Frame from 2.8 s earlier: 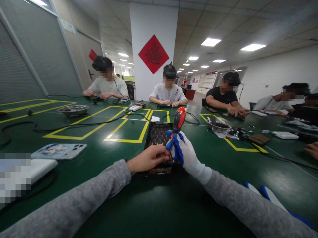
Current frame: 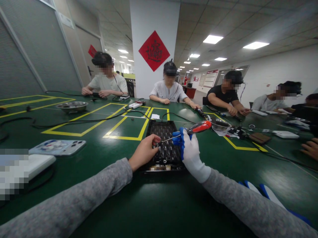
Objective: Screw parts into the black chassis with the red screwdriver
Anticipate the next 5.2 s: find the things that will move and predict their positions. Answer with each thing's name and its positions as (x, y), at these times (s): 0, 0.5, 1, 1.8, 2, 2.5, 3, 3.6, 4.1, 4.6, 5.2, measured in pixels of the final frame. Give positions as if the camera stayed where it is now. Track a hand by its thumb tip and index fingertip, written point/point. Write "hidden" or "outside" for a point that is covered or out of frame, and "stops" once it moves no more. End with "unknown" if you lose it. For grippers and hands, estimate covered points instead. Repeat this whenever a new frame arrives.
red and black screwdriver: (191, 131) (193, 130) (189, 130) (180, 136) (180, 136) (176, 139) (190, 131) (184, 128) (184, 129) (186, 128) (188, 128)
left hand: (158, 147)/(160, 141) (162, 146)/(162, 144) (162, 146)/(162, 144) (160, 147)/(161, 146) (160, 147)/(161, 146) (159, 148)/(159, 147) (158, 144)/(159, 143) (169, 150)/(169, 161) (168, 150)/(169, 162) (168, 147)/(169, 162) (167, 146)/(170, 160)
right hand: (185, 130)/(182, 129) (187, 129)/(184, 128) (182, 132)/(180, 129) (169, 144)/(168, 135) (169, 144)/(168, 137) (165, 145)/(163, 136) (178, 138)/(177, 131) (181, 134)/(175, 135) (180, 134)/(175, 136) (184, 133)/(178, 135) (185, 133)/(179, 134)

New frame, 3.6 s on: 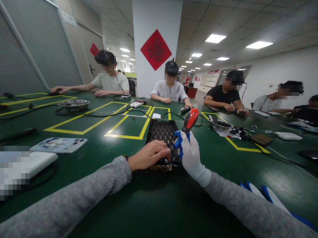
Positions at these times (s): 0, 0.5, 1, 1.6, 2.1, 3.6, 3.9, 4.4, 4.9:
left hand: (170, 150)/(171, 161) (170, 150)/(171, 162) (170, 147)/(171, 162) (169, 146)/(171, 160) (171, 149)/(172, 162) (175, 144)/(173, 160) (174, 143)/(173, 161) (176, 147)/(174, 158) (174, 159)/(173, 159)
right hand: (184, 134)/(177, 135) (183, 134)/(177, 135) (186, 133)/(180, 135) (187, 133)/(181, 134) (188, 134)/(181, 133) (190, 132)/(183, 133) (189, 132)/(182, 134) (188, 133)/(183, 136) (183, 132)/(177, 132)

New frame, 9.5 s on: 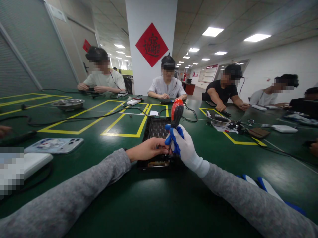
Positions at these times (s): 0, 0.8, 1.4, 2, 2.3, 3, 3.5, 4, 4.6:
left hand: (170, 153)/(169, 156) (169, 155)/(168, 155) (170, 157)/(168, 156) (169, 155)/(169, 156) (169, 155)/(169, 155) (165, 142)/(166, 157) (168, 143)/(168, 158) (170, 152)/(167, 152) (169, 154)/(168, 154)

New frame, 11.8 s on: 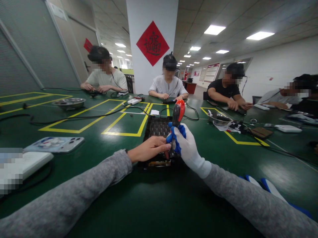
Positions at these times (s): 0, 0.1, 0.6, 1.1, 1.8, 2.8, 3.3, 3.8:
red and black screwdriver: (176, 122) (176, 122) (177, 122) (177, 123) (178, 122) (179, 121) (179, 121) (185, 118)
left hand: (171, 146)/(169, 158) (171, 147)/(169, 159) (171, 146)/(168, 159) (171, 145)/(168, 158) (171, 145)/(169, 158) (170, 153)/(169, 153) (170, 154)/(169, 154) (175, 144)/(173, 148)
right hand: (176, 128)/(173, 127) (176, 128)/(173, 127) (176, 128)/(174, 127) (176, 128)/(173, 128) (177, 127)/(174, 126) (177, 127)/(173, 126) (178, 127)/(173, 125) (183, 123)/(179, 122)

